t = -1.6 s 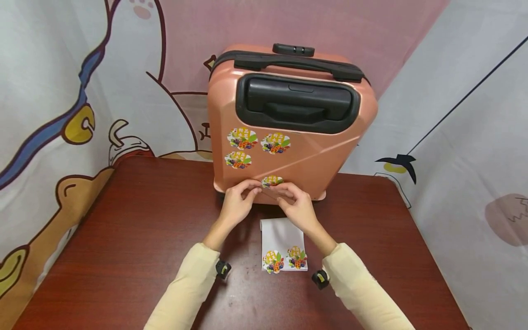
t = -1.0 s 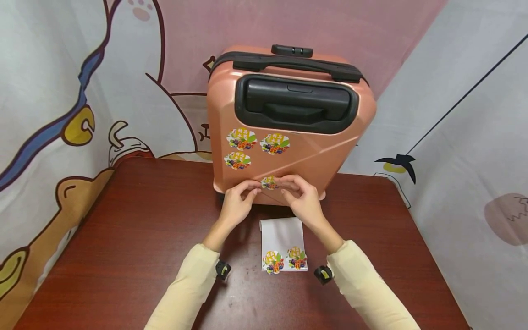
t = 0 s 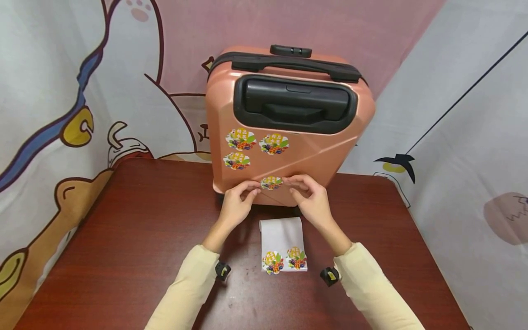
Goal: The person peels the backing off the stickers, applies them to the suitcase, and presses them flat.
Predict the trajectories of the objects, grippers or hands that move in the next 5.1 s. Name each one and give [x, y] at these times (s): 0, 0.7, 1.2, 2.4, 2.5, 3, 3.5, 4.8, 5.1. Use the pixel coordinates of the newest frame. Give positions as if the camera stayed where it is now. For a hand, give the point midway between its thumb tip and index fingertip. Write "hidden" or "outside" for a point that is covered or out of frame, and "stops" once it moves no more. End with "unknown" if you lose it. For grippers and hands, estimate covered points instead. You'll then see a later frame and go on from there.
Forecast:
round colorful fruit sticker: [273, 263] [273, 263] [273, 263] [273, 263] [273, 263] [273, 263] [273, 263] [270, 253] [270, 251]
left hand: [265, 189] [265, 189] [265, 189] [263, 210] [263, 213] [263, 228] [267, 241] stops
right hand: [295, 186] [294, 190] [296, 186] [308, 209] [309, 213] [314, 231] [312, 243] stops

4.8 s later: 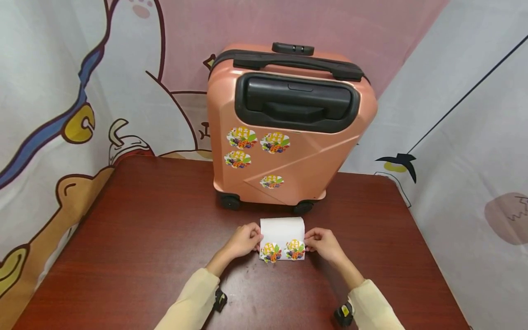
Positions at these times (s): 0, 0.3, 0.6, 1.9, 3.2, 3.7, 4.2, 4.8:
right hand: [310, 241] [310, 240] [309, 241] [297, 232] [285, 240] [284, 241] [285, 245] [290, 247]

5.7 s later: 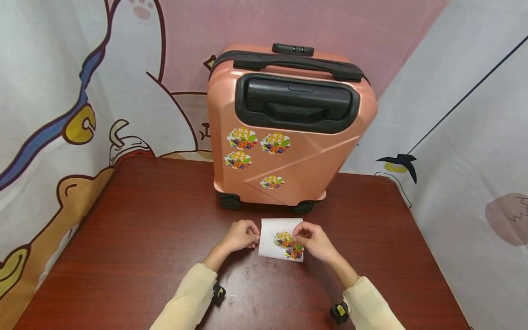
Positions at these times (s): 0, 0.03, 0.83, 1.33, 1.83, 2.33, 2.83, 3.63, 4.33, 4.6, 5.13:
round colorful fruit sticker: [284, 240] [284, 240] [279, 231] [280, 226] [284, 213] [292, 195] [297, 182] [299, 176] stops
left hand: [264, 237] [264, 236] [276, 230] [277, 226] [282, 213] [291, 194] [296, 181] [299, 174] stops
right hand: [299, 238] [300, 238] [294, 230] [295, 225] [300, 214] [308, 196] [312, 184] [314, 176] stops

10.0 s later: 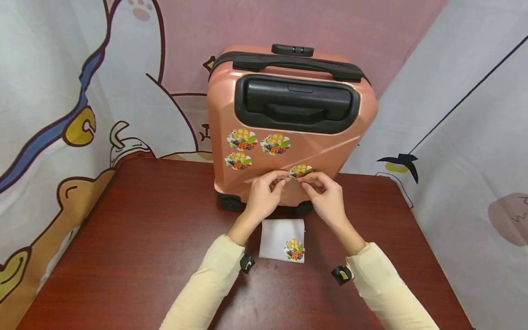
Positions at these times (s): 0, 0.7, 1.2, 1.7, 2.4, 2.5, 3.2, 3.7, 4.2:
right hand: [308, 181] [314, 182] [316, 170] [320, 176] [324, 173] [326, 171] [324, 170] [325, 176] [323, 184]

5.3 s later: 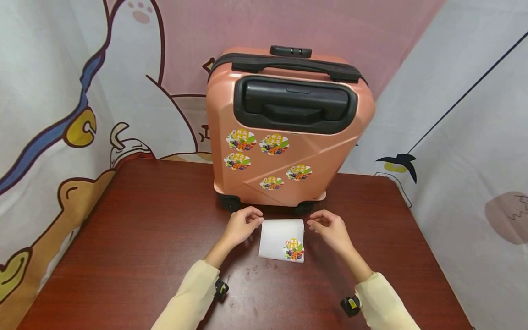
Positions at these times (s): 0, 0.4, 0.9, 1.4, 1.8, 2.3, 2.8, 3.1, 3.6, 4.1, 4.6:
left hand: [268, 218] [266, 230] [266, 235] [267, 236] stops
right hand: [316, 221] [313, 232] [311, 240] [309, 243] [310, 241] [311, 238] [309, 239] [308, 240] stops

